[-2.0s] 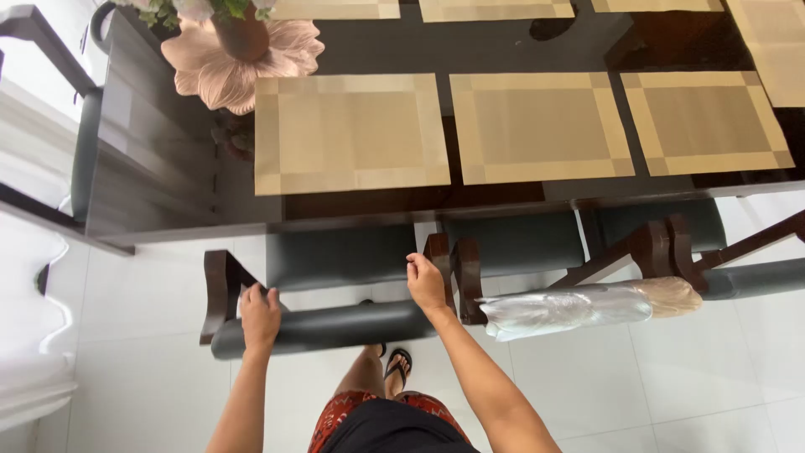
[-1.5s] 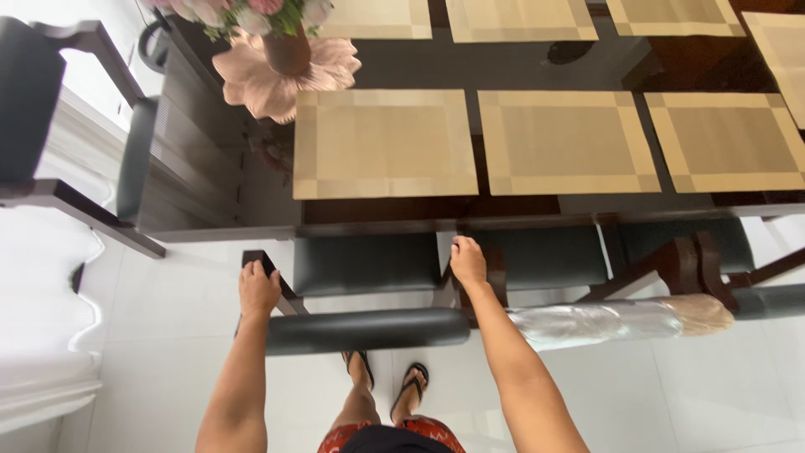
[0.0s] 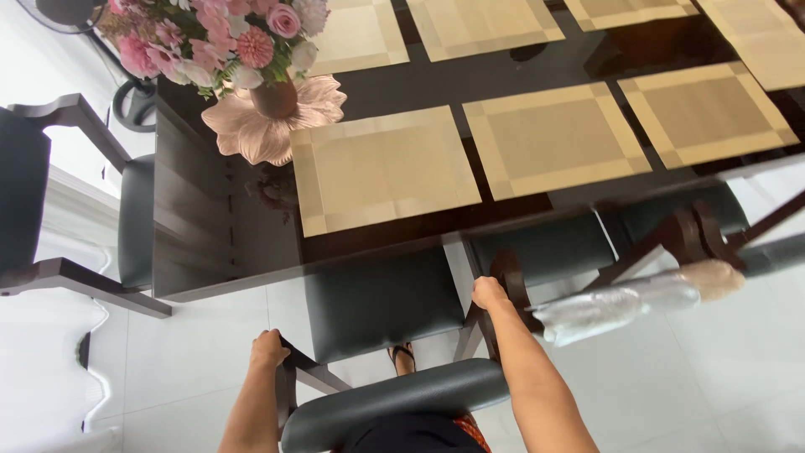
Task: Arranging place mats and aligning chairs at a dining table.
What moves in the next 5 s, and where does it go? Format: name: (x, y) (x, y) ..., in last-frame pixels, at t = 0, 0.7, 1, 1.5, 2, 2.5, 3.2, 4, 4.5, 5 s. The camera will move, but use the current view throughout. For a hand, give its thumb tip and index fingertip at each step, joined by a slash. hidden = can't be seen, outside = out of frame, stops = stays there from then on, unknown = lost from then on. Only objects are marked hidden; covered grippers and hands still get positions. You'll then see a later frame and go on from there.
black padded wooden chair: (384, 325) (382, 403) (395, 449) outside outside outside (331, 450) stops
left hand: (288, 352)/(280, 337) outside/(269, 437) outside outside outside outside outside (615, 390)/(602, 373) (562, 273)/(543, 260) (517, 242)/(499, 235)
right hand: (477, 294)/(474, 290) (493, 405)/(489, 397) (511, 447)/(506, 437) outside outside outside outside (800, 392)/(791, 381) (733, 263)/(727, 255) (683, 207)/(676, 201)

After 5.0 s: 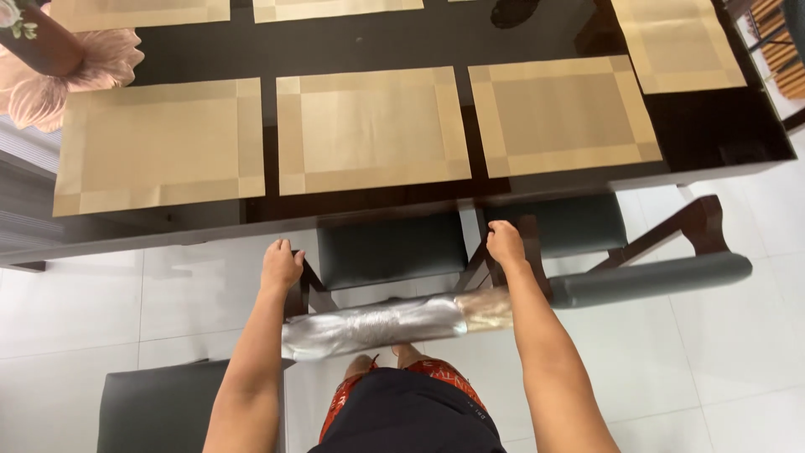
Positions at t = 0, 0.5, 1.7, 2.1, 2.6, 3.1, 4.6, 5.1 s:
chair with plastic-wrapped backrest: (392, 267) (397, 267) (393, 278) (382, 292) (381, 320) (394, 348) (390, 418) (358, 400)
left hand: (302, 250)/(287, 240) (309, 256)/(298, 253) (304, 287)/(292, 282) (289, 331)/(278, 327) (279, 389)/(269, 382) (302, 443)/(290, 428) outside outside
right hand: (490, 231)/(489, 222) (493, 228)/(491, 224) (489, 254)/(489, 245) (485, 293)/(482, 282) (489, 347)/(485, 333) (519, 400)/(512, 385) outside outside

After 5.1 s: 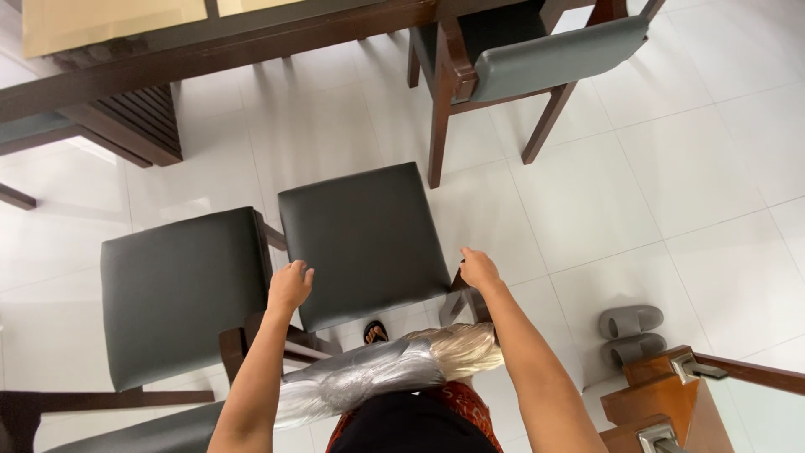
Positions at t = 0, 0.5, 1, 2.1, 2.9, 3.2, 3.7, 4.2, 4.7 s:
left hand: (311, 270)/(303, 264) (451, 220)/(447, 221) (563, 135)/(549, 132) outside (457, 22)/(442, 19) (456, 34)/(440, 31) (459, 34)/(444, 36) (457, 36)/(445, 38) (464, 45)/(453, 45)
right hand: (462, 264)/(462, 250) (573, 205)/(569, 204) (686, 126)/(679, 126) outside outside outside outside outside outside

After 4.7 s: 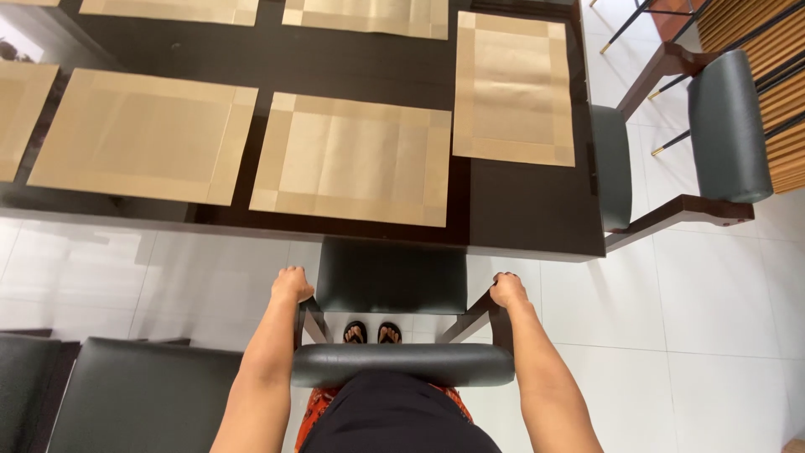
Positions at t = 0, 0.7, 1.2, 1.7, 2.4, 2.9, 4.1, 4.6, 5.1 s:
black padded wooden chair: (392, 296) (376, 322) (362, 367) (372, 419) outside outside outside (334, 376) (334, 376)
left hand: (305, 286)/(301, 275) (277, 343)/(272, 328) (252, 406)/(250, 386) outside/(263, 439) outside outside outside outside outside
right hand: (496, 287)/(494, 278) (480, 330)/(480, 319) (469, 397)/(469, 385) outside/(486, 452) outside outside outside outside outside

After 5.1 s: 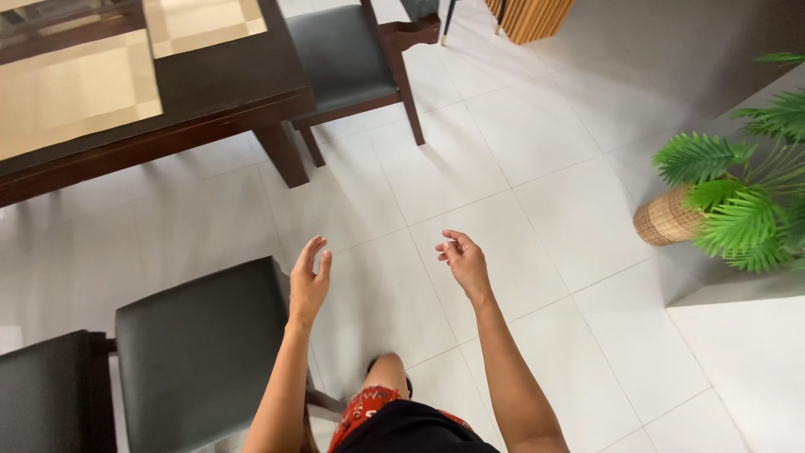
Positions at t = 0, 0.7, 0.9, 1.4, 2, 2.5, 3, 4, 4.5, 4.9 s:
black padded wooden chair: (346, 60) (346, 60) (346, 60) (346, 60) (346, 60) (346, 60) (346, 60) (344, 36) (344, 31) (358, 20)
left hand: (329, 252)/(319, 235) (415, 59)/(408, 50) (425, 24)/(418, 17) outside outside outside outside (377, 41)/(376, 56) (380, 34)/(382, 50) (402, 29)/(402, 46)
right hand: (448, 244)/(443, 234) (498, 81)/(493, 79) (509, 42)/(504, 40) outside outside outside outside outside outside outside

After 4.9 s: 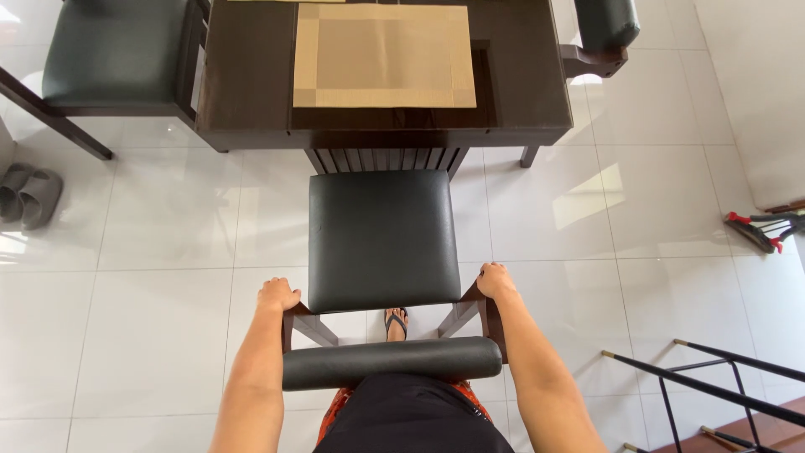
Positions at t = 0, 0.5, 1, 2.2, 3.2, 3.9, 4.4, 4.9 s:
black padded wooden chair: (385, 258) (388, 307) (386, 325) (393, 336) (473, 404) (473, 404) hidden hidden
left hand: (299, 291)/(284, 286) (295, 337)/(285, 329) (294, 353)/(284, 344) (295, 359)/(285, 354) (646, 420)/(644, 416) outside outside outside
right hand: (480, 276)/(482, 270) (487, 334)/(489, 325) (486, 350)/(489, 338) (484, 357)/(490, 339) outside outside outside outside

